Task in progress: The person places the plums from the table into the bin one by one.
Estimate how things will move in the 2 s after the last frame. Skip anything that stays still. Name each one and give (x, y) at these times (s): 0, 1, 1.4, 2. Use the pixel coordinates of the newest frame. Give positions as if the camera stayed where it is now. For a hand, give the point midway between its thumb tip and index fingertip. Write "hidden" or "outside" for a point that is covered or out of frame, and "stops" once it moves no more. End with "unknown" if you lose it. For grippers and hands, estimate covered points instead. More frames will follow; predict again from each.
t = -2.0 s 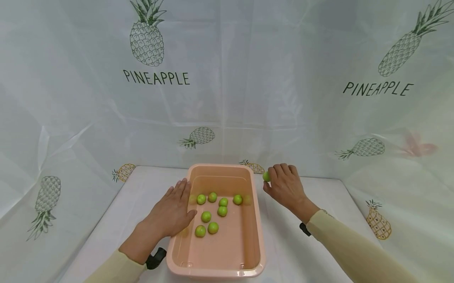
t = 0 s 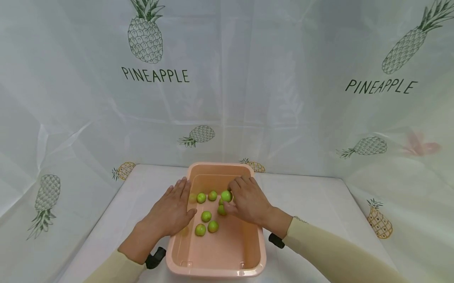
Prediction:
green plum: (226, 196) (223, 221) stops
right hand: (229, 200) (228, 201) (236, 193) (255, 201)

